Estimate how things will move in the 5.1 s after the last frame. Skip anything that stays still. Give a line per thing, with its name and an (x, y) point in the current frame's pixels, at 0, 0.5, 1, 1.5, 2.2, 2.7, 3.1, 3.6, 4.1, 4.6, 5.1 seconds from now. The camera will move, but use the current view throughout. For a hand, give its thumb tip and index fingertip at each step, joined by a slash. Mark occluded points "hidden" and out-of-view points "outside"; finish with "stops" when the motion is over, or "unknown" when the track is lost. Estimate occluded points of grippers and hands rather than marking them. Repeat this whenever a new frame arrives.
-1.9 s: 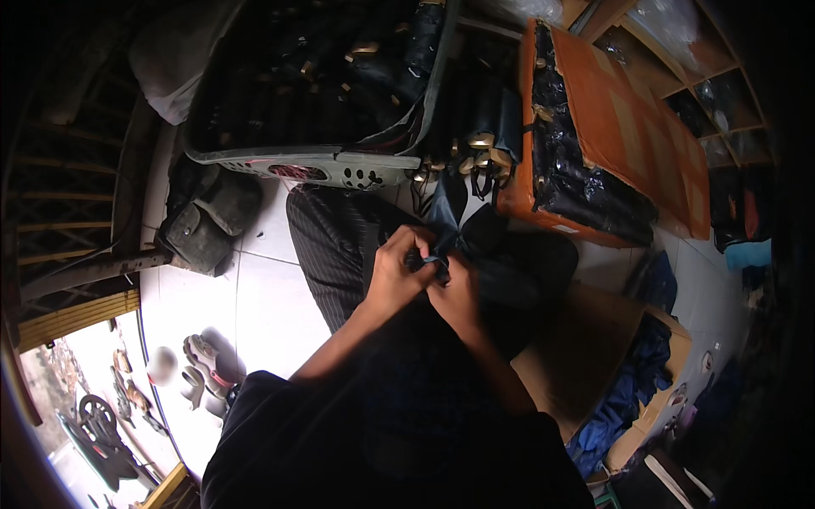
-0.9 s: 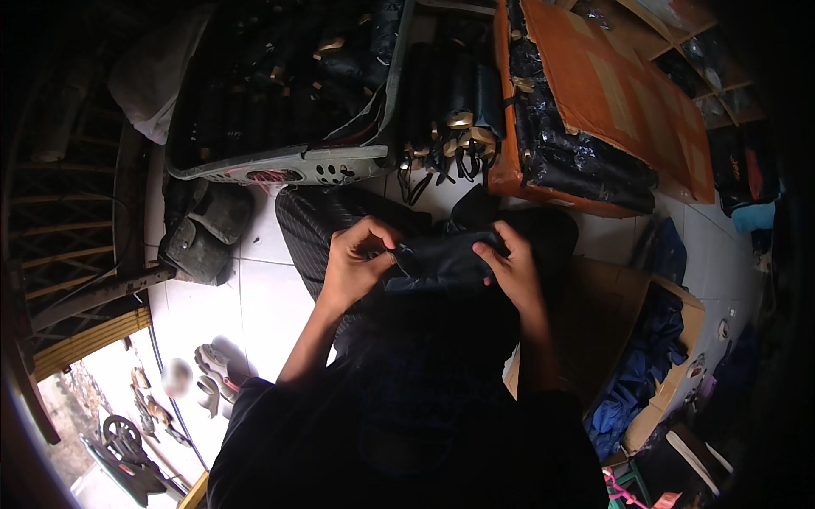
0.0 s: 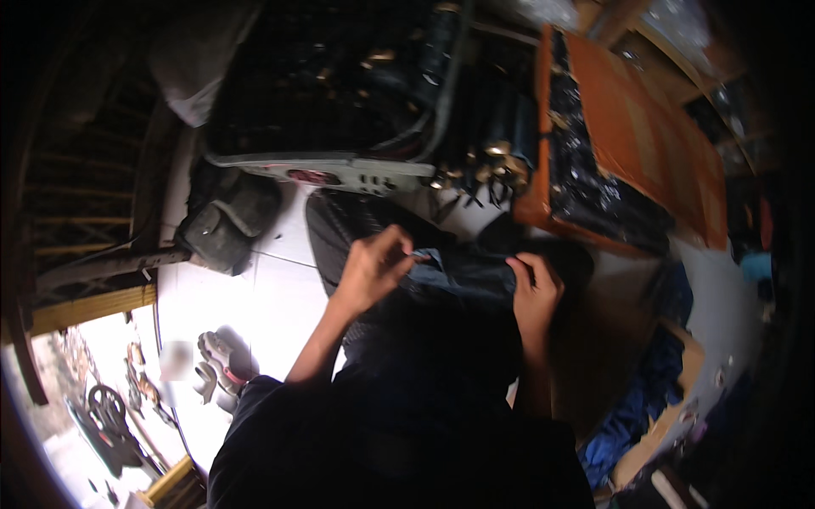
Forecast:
blue-grey fabric umbrella sleeve: (465, 272) (331, 219) (351, 252) (340, 236) (389, 238) (400, 237) (405, 233) (393, 253) (393, 243) (412, 246) (406, 241)
folded dark blue umbrella: hidden hidden hidden (269, 106) (425, 307) (439, 303) (442, 298) (448, 302) (458, 306) stops
left hand: (409, 259)/(402, 250) (352, 260)/(345, 247) (343, 277)/(335, 270) (327, 273)/(314, 272) (385, 281)/(372, 271) (403, 278)/(398, 276) (407, 283)/(404, 280) (417, 291)/(417, 281) (417, 290)/(414, 287) (438, 305)/(437, 297) (434, 292)/(418, 269)
right hand: (512, 260)/(520, 259) (318, 120)/(324, 120) (248, 110)/(274, 85) (239, 80)/(248, 80) (423, 292)/(411, 294) (437, 295)/(435, 277) (439, 297)/(447, 264) (448, 302)/(456, 266) (451, 310)/(463, 260) (457, 308)/(469, 261) (449, 314)/(470, 266)

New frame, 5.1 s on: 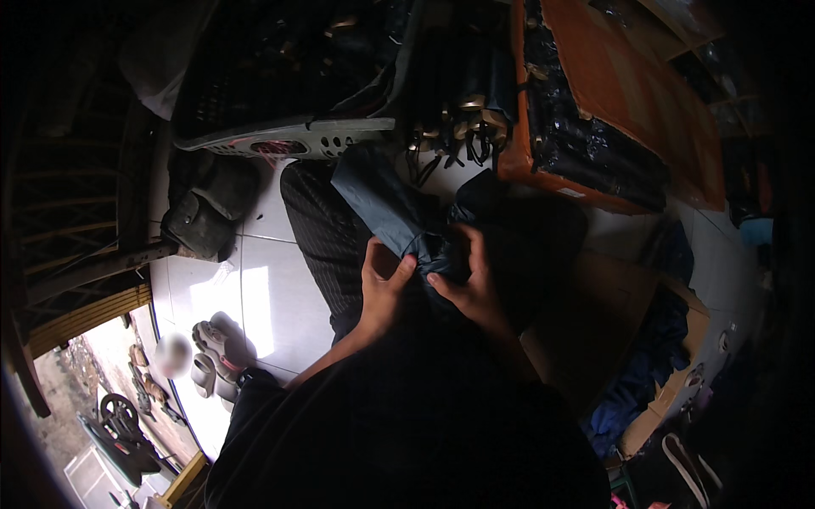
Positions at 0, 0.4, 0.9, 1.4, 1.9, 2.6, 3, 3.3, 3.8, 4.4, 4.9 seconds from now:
blue-grey fabric umbrella sleeve: (379, 204) (392, 206) (414, 193) (408, 194) (425, 192) (429, 194) (436, 193) (453, 200) (469, 205) (481, 203) (491, 218)
folded dark blue umbrella: (442, 270) (442, 272) (449, 271) (443, 273) (447, 267) (440, 274) (444, 276) (447, 277) (453, 280) stops
left hand: (412, 255)/(396, 232) (419, 262)/(418, 245) (432, 263)/(439, 255) (417, 255)/(431, 256) (425, 241)/(439, 243) (432, 241)/(439, 246) (440, 239)/(439, 247) (449, 250)/(450, 250) (461, 257)/(450, 245) (467, 260)/(464, 250) (459, 243)/(460, 243)
right hand: (431, 278)/(450, 225) (430, 280)/(450, 238) (425, 279)/(456, 241) (422, 281)/(452, 249) (432, 267)/(456, 234) (442, 262)/(451, 248) (461, 247)/(463, 242) (466, 259)/(469, 252) (464, 255)/(475, 238) (475, 261)/(486, 253) (475, 267)/(479, 265)

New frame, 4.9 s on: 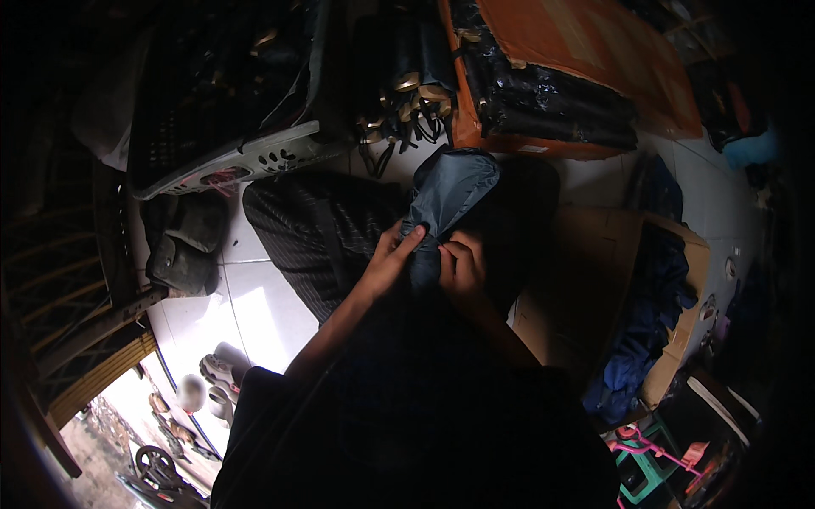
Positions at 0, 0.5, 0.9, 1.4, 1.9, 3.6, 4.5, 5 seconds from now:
blue-grey fabric umbrella sleeve: (450, 193) (474, 197) (468, 199) (429, 182) (368, 163) (433, 163) (380, 149) (372, 166)
folded dark blue umbrella: (425, 263) (434, 261) (433, 263) (432, 258) (407, 239) (439, 248) (413, 249) (405, 257)
left hand: (421, 227)/(426, 225) (416, 234)/(432, 221) (430, 219)/(438, 223) (408, 217)/(418, 206) (402, 196)/(409, 183) (421, 230)/(425, 216) (431, 255)/(447, 175) (430, 263)/(441, 220)
right hand: (444, 246)/(447, 244) (442, 231)/(453, 213) (438, 243)/(449, 224) (417, 270)/(436, 241) (414, 271)/(414, 234) (436, 240)/(432, 240) (424, 260)/(420, 211) (411, 268)/(412, 208)

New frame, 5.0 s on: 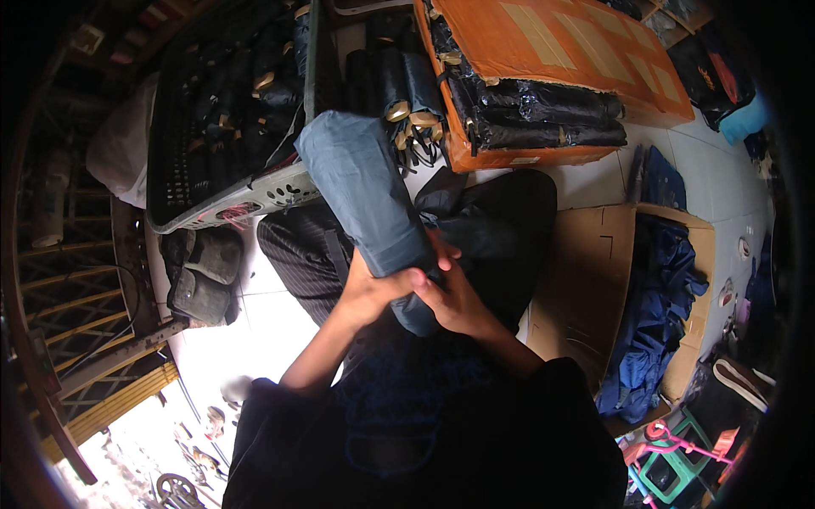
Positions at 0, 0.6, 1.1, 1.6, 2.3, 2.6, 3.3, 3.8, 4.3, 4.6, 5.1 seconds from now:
blue-grey fabric umbrella sleeve: (365, 193) (356, 196) (374, 179) (378, 188) (350, 207) (364, 213) (354, 191) (362, 191) (365, 191) (383, 192) (375, 150)
folded dark blue umbrella: (402, 274) (396, 271) (400, 263) (402, 258) (371, 236) (378, 239) (366, 208) (373, 208) (370, 206) (387, 205) (379, 160)
left hand: (422, 276)/(432, 236) (421, 282)/(430, 242) (395, 264)/(430, 232) (418, 276)/(436, 239) (381, 264)/(403, 201) (417, 294)/(409, 204) (405, 222)/(402, 213) (391, 213)/(382, 192) (366, 215)/(396, 177) (375, 217)/(391, 181) (399, 174)/(365, 157)
right hand: (410, 283)/(409, 229) (409, 286)/(400, 250) (427, 268)/(389, 249) (406, 278)/(402, 234) (395, 295)/(392, 264) (394, 291)/(392, 254) (414, 253)/(435, 212) (421, 244)/(419, 233) (406, 273)/(425, 234) (406, 271)/(419, 244) (428, 245)/(426, 227)

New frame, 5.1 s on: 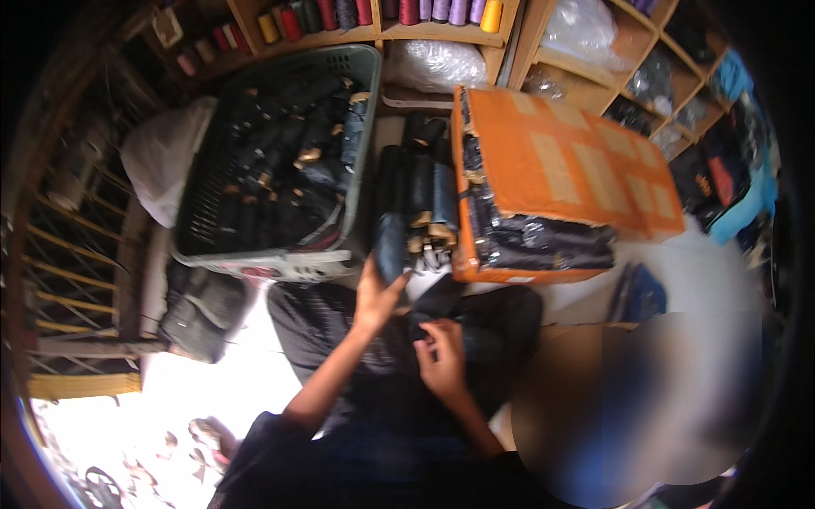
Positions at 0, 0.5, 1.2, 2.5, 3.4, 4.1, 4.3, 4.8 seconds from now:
blue-grey fabric umbrella sleeve: (391, 248) (391, 184) (384, 179) hidden hidden hidden hidden hidden
folded dark blue umbrella: (392, 258) (389, 194) (384, 186) hidden hidden hidden hidden hidden
blue-grey fabric umbrella sleeve: (478, 344) (478, 344) (446, 338) (215, 334) (89, 311) (240, 272) (285, 271) (316, 287)
folded dark blue umbrella: hidden hidden hidden hidden (277, 160) (388, 316) (392, 322) (401, 328)
left hand: (408, 275)/(380, 252) (398, 220)/(380, 187) (406, 244)/(405, 229) (326, 336)/(317, 317) (216, 320)/(200, 313) (337, 283)/(349, 264) (349, 294)/(365, 277) (353, 312)/(364, 291)
right hand: (421, 343)/(423, 327) (449, 354)/(460, 324) (462, 351)/(474, 322) (258, 211)/(256, 195) (285, 142)/(276, 154) (392, 336)/(384, 279) (399, 349)/(385, 292) (403, 352)/(397, 293)

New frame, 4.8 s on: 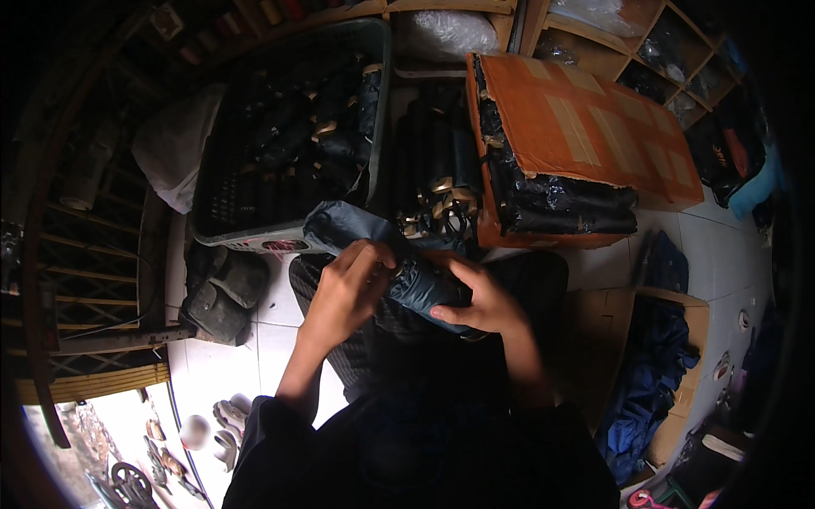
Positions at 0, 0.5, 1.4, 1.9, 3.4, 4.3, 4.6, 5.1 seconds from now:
blue-grey fabric umbrella sleeve: (352, 229) (361, 245) (359, 245) (363, 243) (356, 216) (372, 201) (384, 220) (386, 219)
folded dark blue umbrella: (430, 293) (439, 290) (431, 302) (427, 303) (424, 306) (447, 309) stops
left hand: (381, 278)/(392, 255) (397, 301)/(408, 283) (392, 292)/(392, 261) (393, 291)/(389, 264) (367, 280)/(377, 262) (397, 266)/(392, 260) (398, 271)/(378, 252) (396, 266)/(388, 243)
right hand: (433, 316)/(425, 257) (430, 317)/(432, 259) (419, 319)/(440, 269) (419, 318)/(437, 279) (424, 312)/(431, 257) (475, 284)/(429, 266) stops

